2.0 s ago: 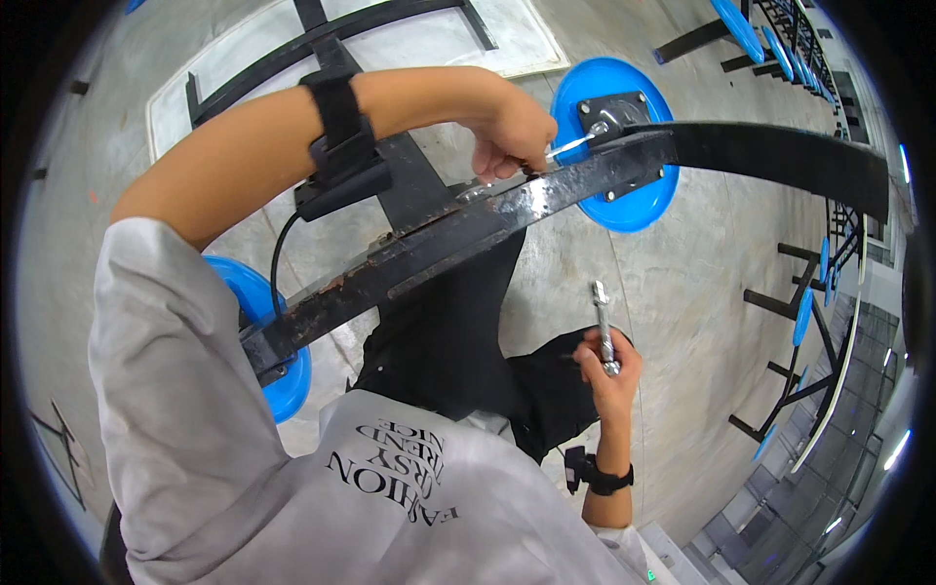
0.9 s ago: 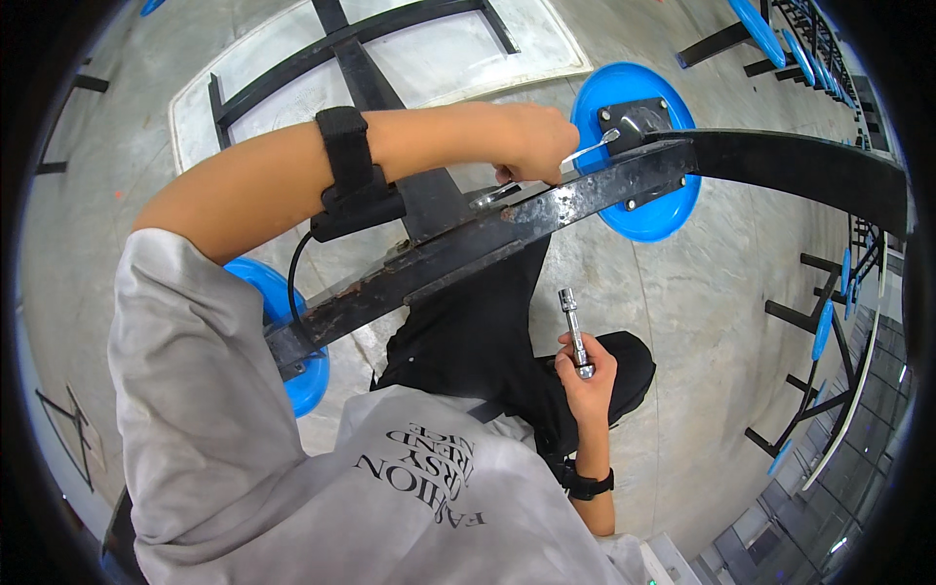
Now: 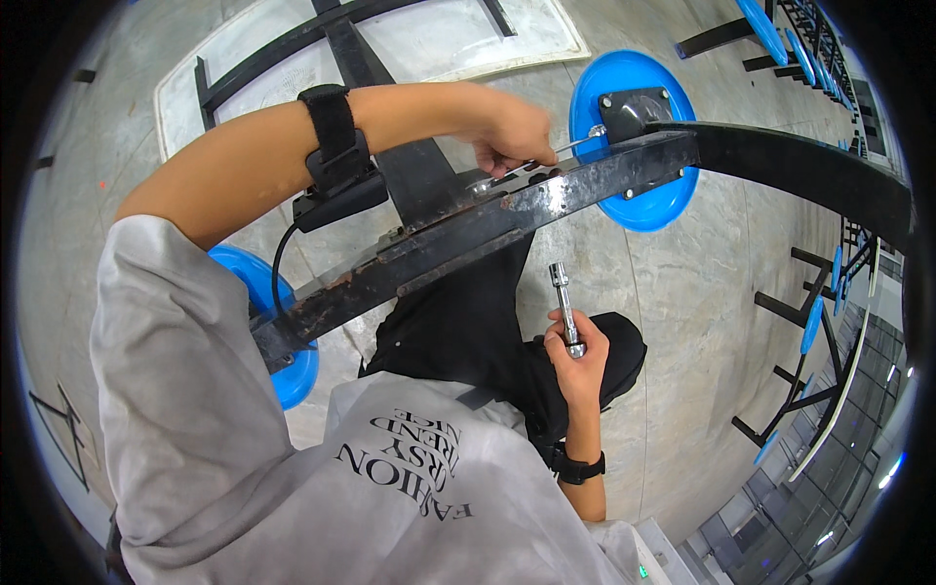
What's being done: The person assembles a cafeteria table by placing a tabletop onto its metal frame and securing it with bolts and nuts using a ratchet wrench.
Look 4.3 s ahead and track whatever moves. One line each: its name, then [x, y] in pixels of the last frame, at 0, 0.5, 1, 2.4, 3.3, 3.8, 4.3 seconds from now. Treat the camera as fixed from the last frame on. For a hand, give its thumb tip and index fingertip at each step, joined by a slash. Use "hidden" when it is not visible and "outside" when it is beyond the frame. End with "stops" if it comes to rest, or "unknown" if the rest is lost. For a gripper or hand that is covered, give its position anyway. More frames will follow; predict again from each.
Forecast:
chrome ratchet wrench with black grip: [572, 336] [570, 335] [533, 316] [490, 281] [501, 259] [506, 260] [460, 303]
silver combination wrench: [544, 158] [549, 158] [561, 151] [542, 133] hidden hidden hidden
left hand: [559, 160]/[526, 173] [566, 159]/[539, 176] [562, 152]/[528, 158] [530, 192]/[500, 156] [534, 183]/[509, 151] [542, 187]/[520, 144] [539, 185]/[506, 141]
right hand: [551, 336]/[552, 320] [548, 337]/[549, 320] [515, 317]/[517, 302] [484, 280]/[492, 273] [501, 273]/[508, 250] [498, 276]/[495, 263] [480, 276]/[476, 265]

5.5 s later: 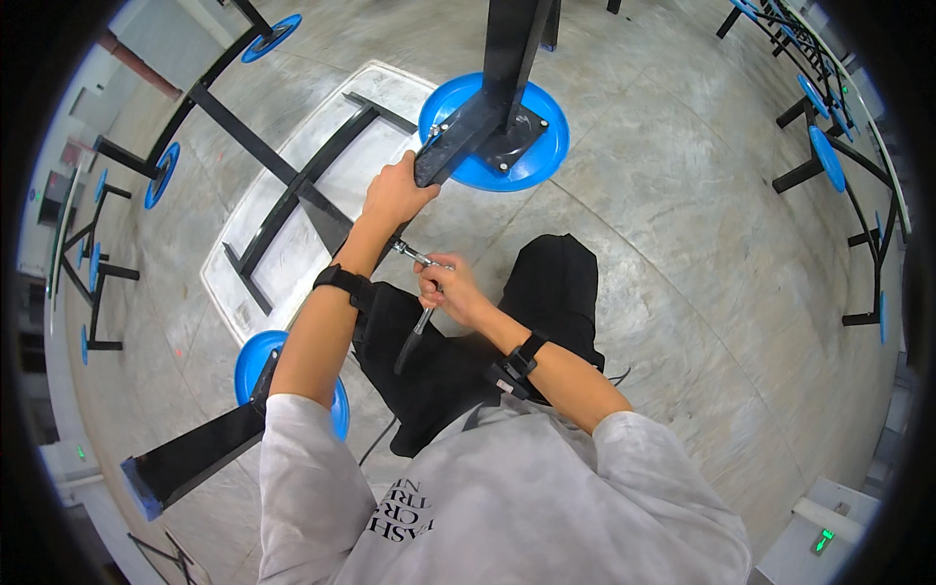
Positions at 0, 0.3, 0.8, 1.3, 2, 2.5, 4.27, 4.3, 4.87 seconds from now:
chrome ratchet wrench with black grip: [433, 290] [426, 300] [434, 270] [446, 263] [431, 316] [410, 311] [416, 311] [425, 305] [449, 265]
right hand: [425, 276]/[420, 273] [418, 278]/[413, 275] [424, 276]/[420, 269] [431, 282]/[422, 266] [436, 272]/[424, 279] [424, 265]/[412, 270] [416, 273]/[433, 293] [411, 277]/[430, 296] [435, 292]/[437, 290]

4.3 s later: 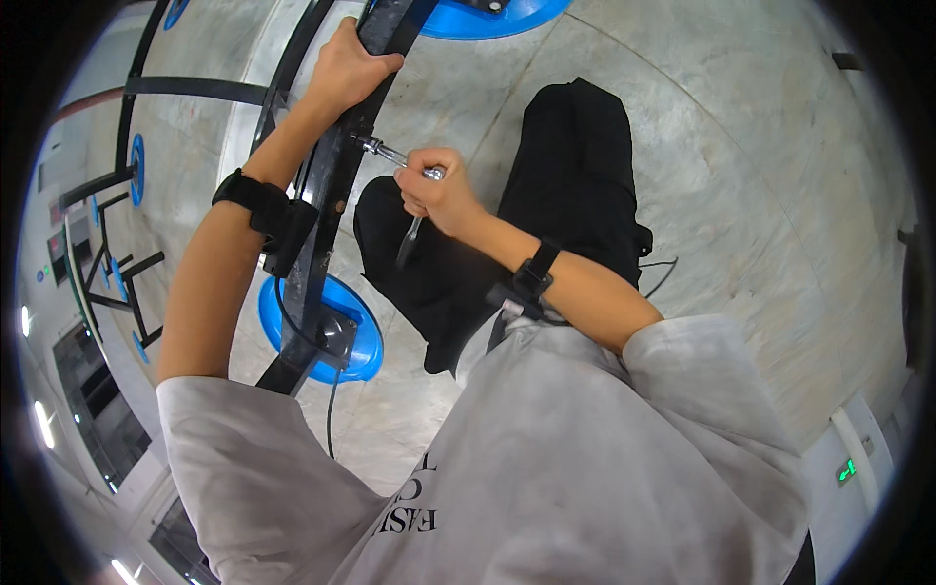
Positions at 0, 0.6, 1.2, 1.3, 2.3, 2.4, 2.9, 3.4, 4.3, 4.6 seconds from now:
chrome ratchet wrench with black grip: [427, 197] [450, 137] [499, 169] [484, 179] [428, 197] [439, 173] [478, 185] [451, 200] [426, 202] [427, 205]
left hand: [397, 56]/[357, 35] [404, 51]/[365, 27] [410, 52]/[376, 32] [409, 56]/[377, 36] [401, 53]/[368, 34] [407, 51]/[373, 30] [415, 51]/[382, 31] [405, 48]/[371, 32] [406, 51]/[371, 50] [407, 48]/[370, 51]
right hand: [401, 169]/[431, 184] [440, 173]/[442, 171] [497, 139]/[531, 150] [479, 125]/[503, 141] [417, 157]/[440, 168] [412, 171]/[433, 174] [474, 196]/[477, 193] [445, 142]/[470, 158] [425, 146]/[441, 164] [434, 140]/[451, 161]

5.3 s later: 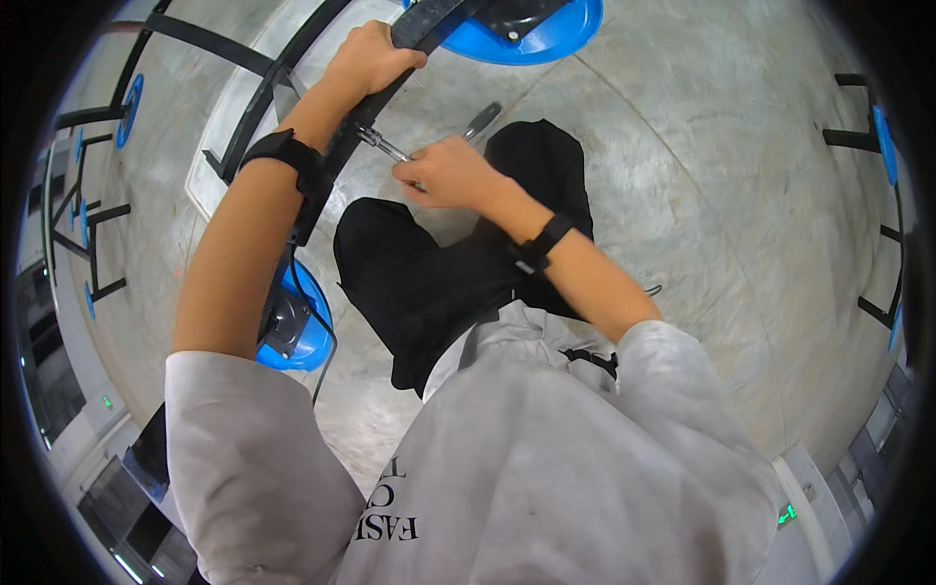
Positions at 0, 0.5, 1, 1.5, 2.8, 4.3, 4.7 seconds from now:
chrome ratchet wrench with black grip: [431, 167] [496, 232] [426, 208] [405, 209] [437, 186] [654, 243] [649, 249]
silver combination wrench: hidden hidden hidden hidden hidden [355, 7] [540, 155]
left hand: [420, 62]/[387, 53] [424, 64]/[393, 56] [429, 59]/[395, 49] [423, 60]/[391, 47] [428, 61]/[402, 50] outside [560, 176]/[560, 162]
right hand: [409, 184]/[417, 181] [471, 235]/[488, 239] [432, 149]/[448, 167] [420, 153]/[431, 176] [428, 193]/[437, 189] [645, 231]/[641, 231] [650, 226]/[631, 232]

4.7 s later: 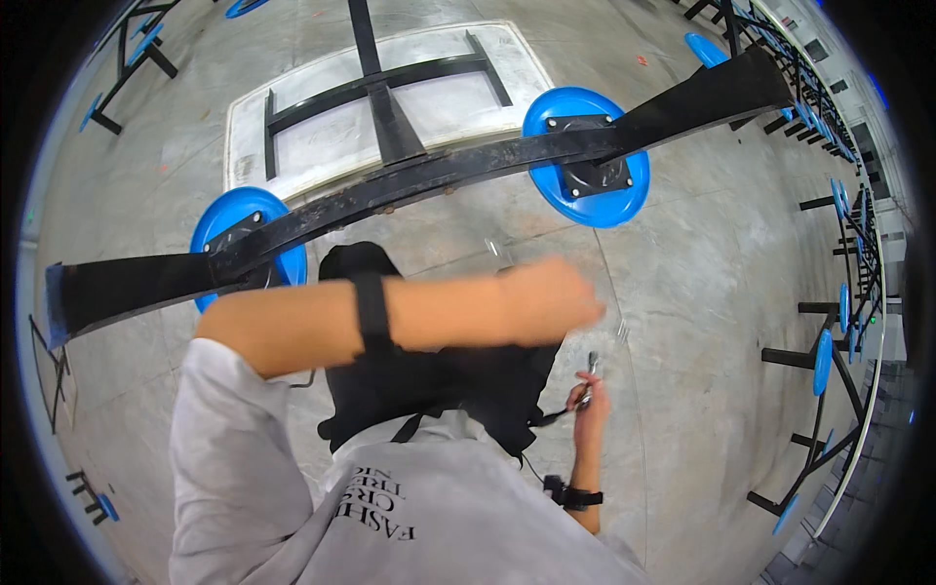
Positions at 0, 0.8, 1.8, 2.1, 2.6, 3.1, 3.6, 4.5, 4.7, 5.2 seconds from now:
chrome ratchet wrench with black grip: [584, 398] [568, 397] [551, 397] stops
silver combination wrench: [563, 290] [561, 352] stops
left hand: [568, 310]/[571, 301] [480, 259]/[498, 222] [389, 207]/[383, 166] [389, 205]/[384, 168] [393, 203]/[387, 162] [388, 207]/[385, 169] stops
right hand: [595, 379]/[576, 379] [558, 392]/[554, 398] [466, 183]/[445, 150] [464, 182]/[446, 153] [468, 182]/[449, 153] [424, 209]/[428, 186] [404, 206]/[380, 215] [400, 203]/[378, 212] [400, 203]/[380, 211] [392, 207]/[385, 211]

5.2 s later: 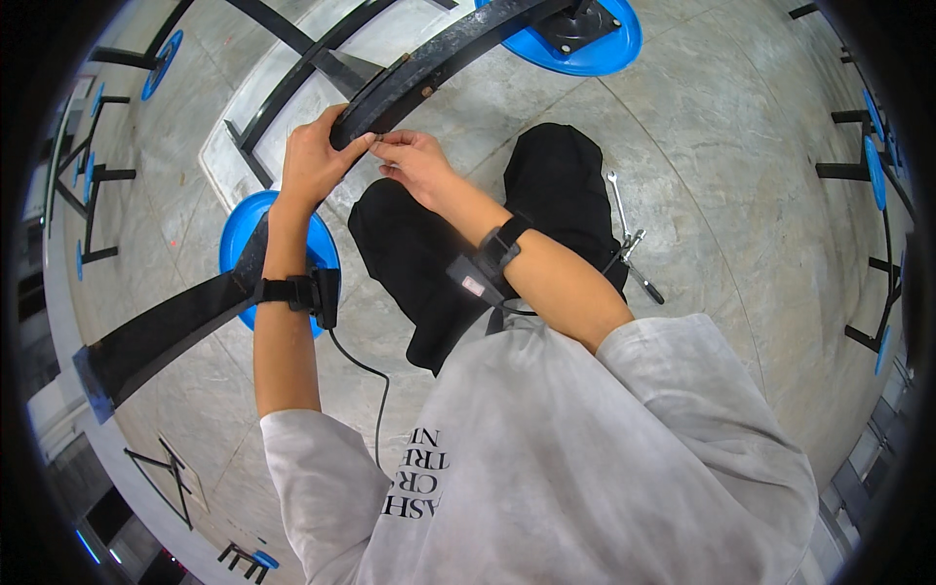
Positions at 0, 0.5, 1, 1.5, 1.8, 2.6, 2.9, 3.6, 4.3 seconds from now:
right hand: [379, 138]/[375, 146] [384, 133]/[377, 151] [383, 134]/[377, 150] [386, 133]/[378, 149] [386, 133]/[378, 146] [384, 132]/[374, 150] [382, 134]/[375, 150] [380, 142]/[380, 153] [491, 190]/[491, 189]

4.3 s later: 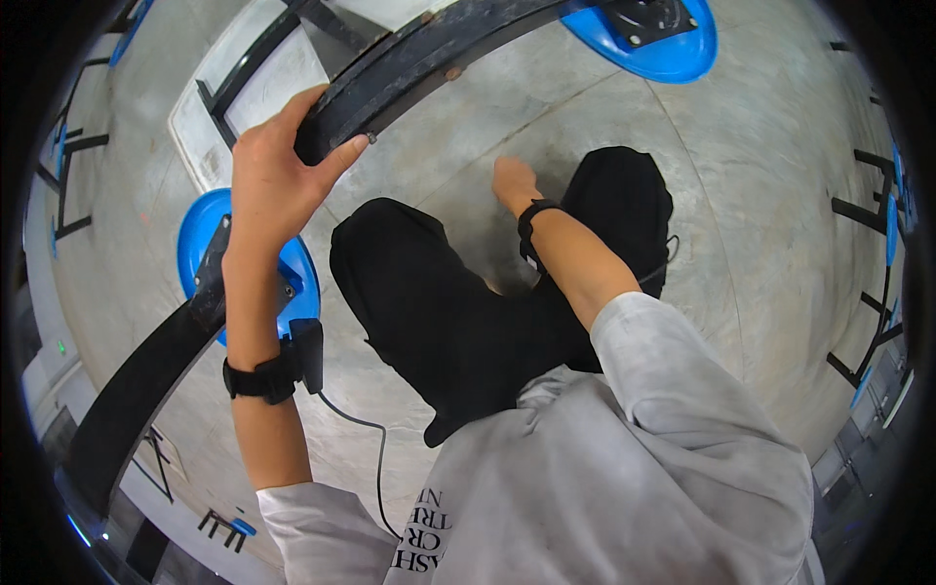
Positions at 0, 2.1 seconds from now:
left hand: [360, 140]/[330, 93] [418, 81]/[409, 33]
right hand: [503, 179]/[502, 177] [437, 67]/[432, 90]

